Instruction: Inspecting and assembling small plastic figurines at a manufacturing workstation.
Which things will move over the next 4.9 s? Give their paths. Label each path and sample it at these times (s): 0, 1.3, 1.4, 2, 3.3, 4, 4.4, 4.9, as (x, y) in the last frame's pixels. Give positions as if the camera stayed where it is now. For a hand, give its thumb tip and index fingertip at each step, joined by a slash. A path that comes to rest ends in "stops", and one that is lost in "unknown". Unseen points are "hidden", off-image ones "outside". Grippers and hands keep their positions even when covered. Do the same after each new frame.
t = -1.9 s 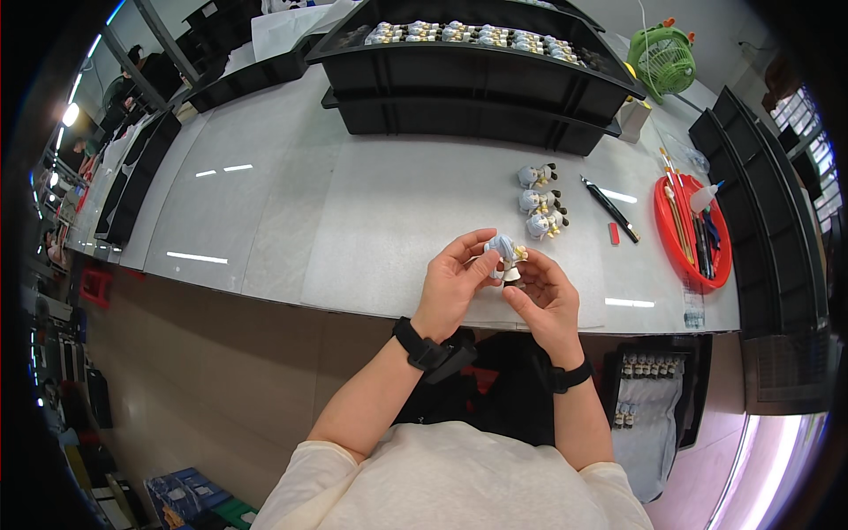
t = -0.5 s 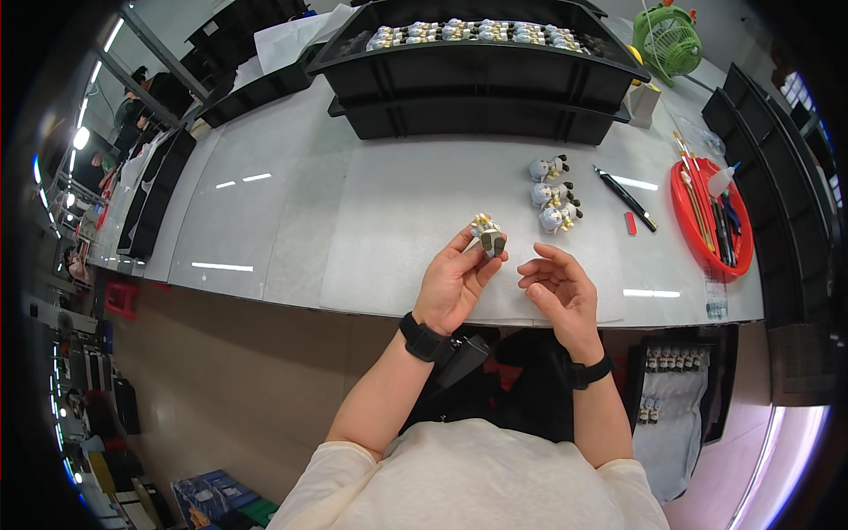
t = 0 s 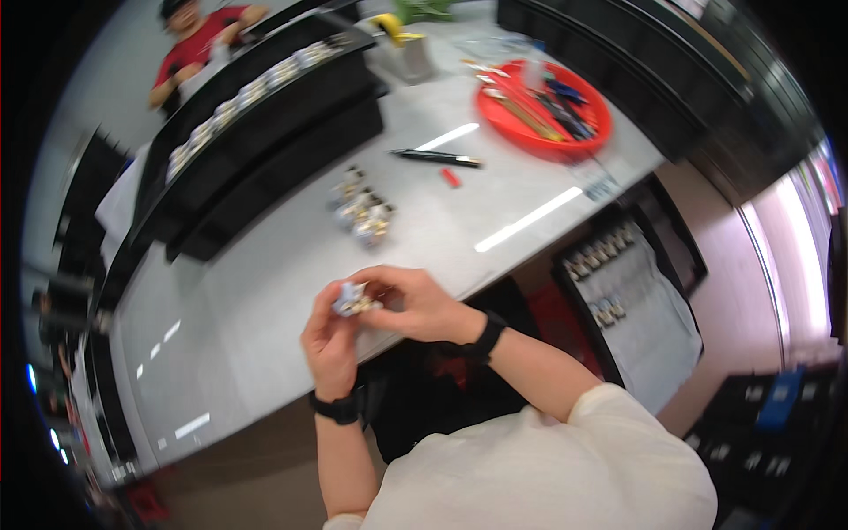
blue-haired figurine: (355, 299) hidden hidden hidden (623, 299) stops
blue-haired figurine: (356, 208) (356, 208) (363, 205) (364, 261) (369, 281) (375, 274) stops
left hand: (350, 316)/(339, 285) (353, 210)/(345, 202) (352, 210)/(341, 204) (341, 257)/(335, 240) (336, 286)/(343, 271) (340, 287)/(348, 264) (348, 287)/(348, 262) (347, 286)/(355, 267)
right hand: (368, 315)/(354, 285) (612, 254)/(615, 239) (595, 251)/(598, 235) (405, 267)/(393, 240) (397, 296)/(387, 266) (404, 291)/(390, 251) (408, 294)/(395, 249) (404, 283)/(394, 258)

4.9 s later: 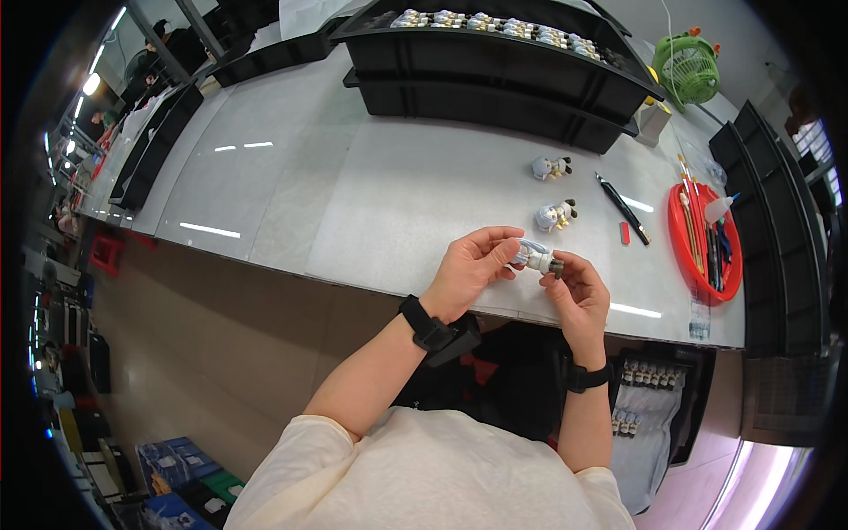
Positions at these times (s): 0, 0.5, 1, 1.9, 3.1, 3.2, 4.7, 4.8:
blue-haired figurine: (535, 258) (536, 259) (529, 264) (651, 428) (645, 423) stops
left hand: (510, 243)/(522, 235) (513, 249)/(523, 233) (504, 271)/(516, 232) (480, 255)/(493, 230) (480, 253)/(494, 234) (482, 254)/(496, 234) (507, 267)/(522, 253) (509, 266)/(523, 251)
right hand: (549, 279)/(555, 255) (553, 279)/(556, 254) (561, 273)/(550, 263) (642, 431)/(654, 426) (638, 431)/(647, 422) (633, 432)/(641, 424) (592, 230)/(580, 201) (581, 225)/(562, 201)

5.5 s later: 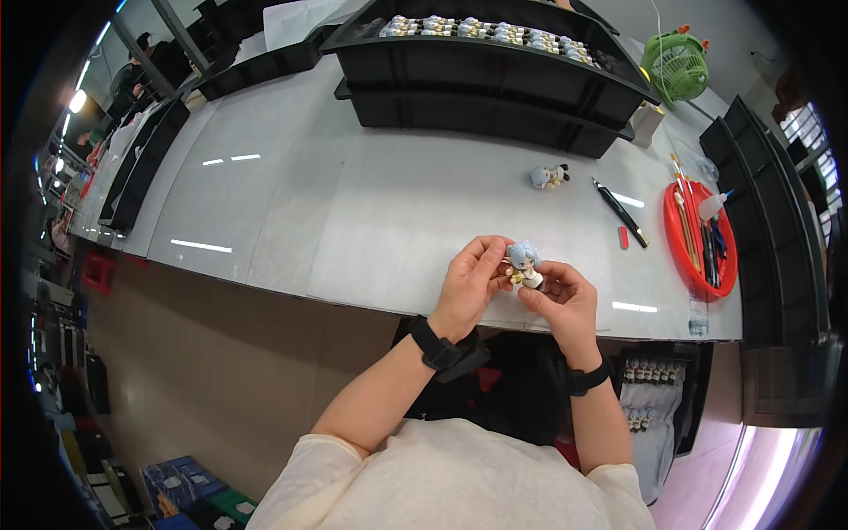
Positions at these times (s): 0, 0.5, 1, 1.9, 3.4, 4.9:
blue-haired figurine: (523, 268) (526, 260) (530, 262) (663, 335) hidden (654, 418)
blue-haired figurine: (549, 176) (549, 176) (549, 176) (549, 176) (549, 176) (523, 264)
left hand: (496, 244)/(512, 244) (504, 256)/(516, 234) (506, 256)/(515, 234) (488, 270)/(501, 243) (515, 279)/(526, 268) (508, 252)/(515, 241)
right hand: (522, 293)/(532, 269) (535, 292)/(542, 265) (529, 295)/(549, 261) (654, 348)/(667, 335) (575, 191)/(557, 164) (543, 289)/(548, 266)

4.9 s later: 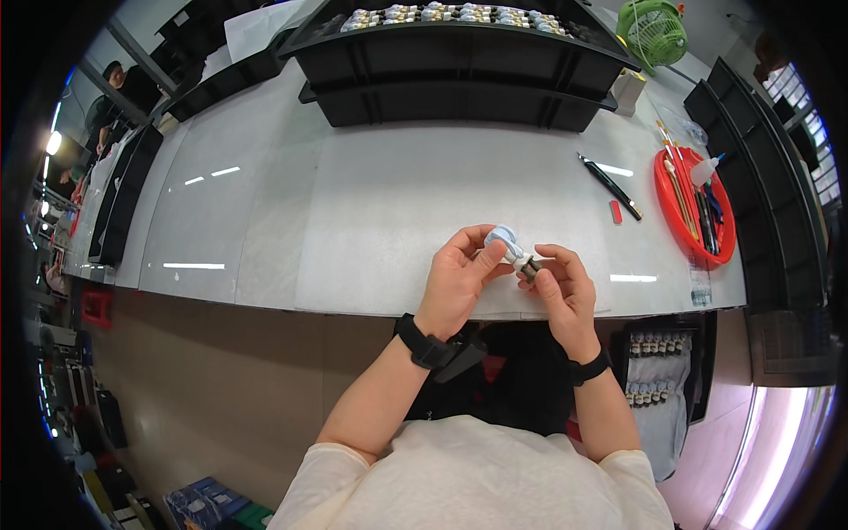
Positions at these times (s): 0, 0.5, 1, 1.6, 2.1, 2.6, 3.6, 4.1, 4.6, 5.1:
blue-haired figurine: (513, 252) (512, 257) (515, 249) (520, 249) (513, 265) (687, 349) (669, 391) (669, 391) (669, 391) hidden
white liner sheet: (660, 429) (660, 429) (660, 429) (660, 429) (660, 429) (660, 429) (633, 441) (626, 449) (641, 444) (653, 362)
left hand: (495, 241)/(502, 228) (500, 244)/(493, 245) (497, 248)/(503, 218) (494, 244)/(504, 216) (499, 268)/(508, 236) (473, 251)/(484, 229) (459, 243)/(468, 225) (469, 251)/(480, 237) stops
right hand: (536, 276)/(539, 252) (545, 267)/(528, 274) (541, 270)/(537, 257) (531, 280)/(542, 264) (526, 283)/(533, 260) (677, 351)/(687, 348) (656, 460)/(673, 465) (622, 490)/(630, 497) (652, 467)/(656, 461) (632, 313)/(648, 321)

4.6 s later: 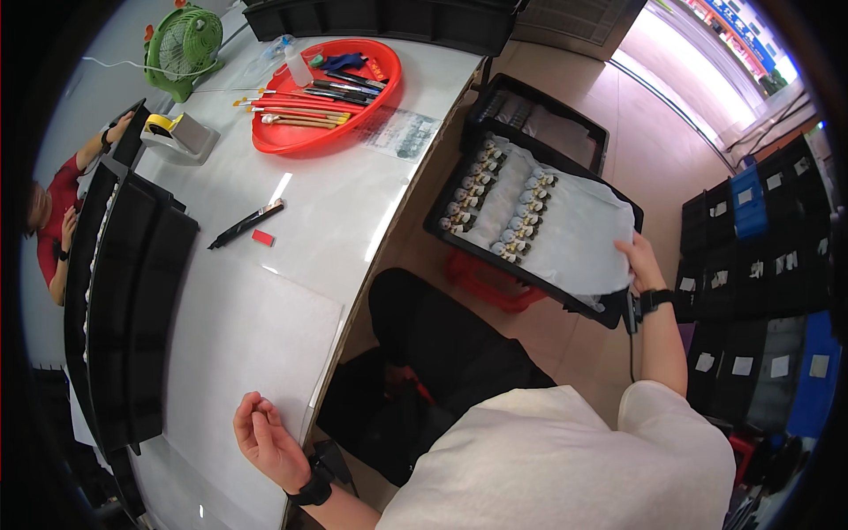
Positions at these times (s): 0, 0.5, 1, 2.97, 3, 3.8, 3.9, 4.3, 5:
white liner sheet: (584, 238) (503, 188) (500, 188) (500, 188) (500, 188) hidden hidden hidden hidden
left hand: (253, 417)/(246, 401) (252, 412)/(244, 399) (249, 412)/(242, 396) (189, 460)/(178, 447) (164, 466)/(154, 453) (95, 331)/(84, 309) (109, 323)/(96, 295) (124, 322)/(113, 287) (121, 323)/(113, 303)
right hand: (615, 244)/(613, 233) (433, 196)/(455, 177) (445, 193)/(444, 175) (304, 73)/(278, 58) (268, 102)/(239, 90) (110, 259)/(91, 264) (116, 262)/(96, 264) (126, 269)/(106, 272) (125, 273)/(107, 269)

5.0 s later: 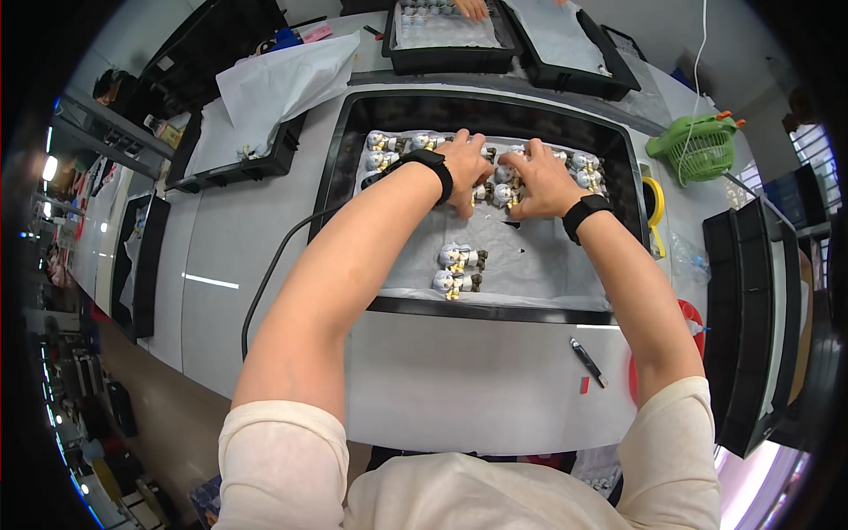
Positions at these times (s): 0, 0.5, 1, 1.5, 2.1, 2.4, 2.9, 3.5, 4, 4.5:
bunch of blue-haired figurines: (477, 179) (462, 173) (471, 178) (464, 371) (445, 367) (446, 374) stops
bunch of blue-haired figurines: (510, 180) (511, 186) (511, 193) (555, 381) (502, 373) stops
pair of blue-haired figurines: (460, 270) (460, 270) (460, 270) (460, 270) (460, 270) (460, 270) (494, 242) (546, 388) stops
bunch of blue-haired figurines: (424, 143) (424, 143) (424, 143) (424, 143) (424, 143) (424, 143) (442, 168) (438, 169) (428, 171) (437, 172)
left hand: (459, 208)/(473, 181) (462, 187)/(477, 156) (459, 200)/(474, 172) (467, 374)/(516, 349) (448, 395)/(474, 353) (412, 375)/(432, 312) (437, 200)/(458, 147) (417, 211)/(455, 162) (418, 206)/(446, 163) (425, 214)/(453, 178)
right hand: (518, 206)/(507, 161) (521, 213)/(507, 169) (518, 223)/(505, 182) (547, 413)/(537, 367) (500, 359)/(483, 326) (491, 279)/(451, 249) (505, 267)/(489, 222) (554, 400)/(544, 378) (587, 217)/(561, 163) (573, 214)/(543, 175)

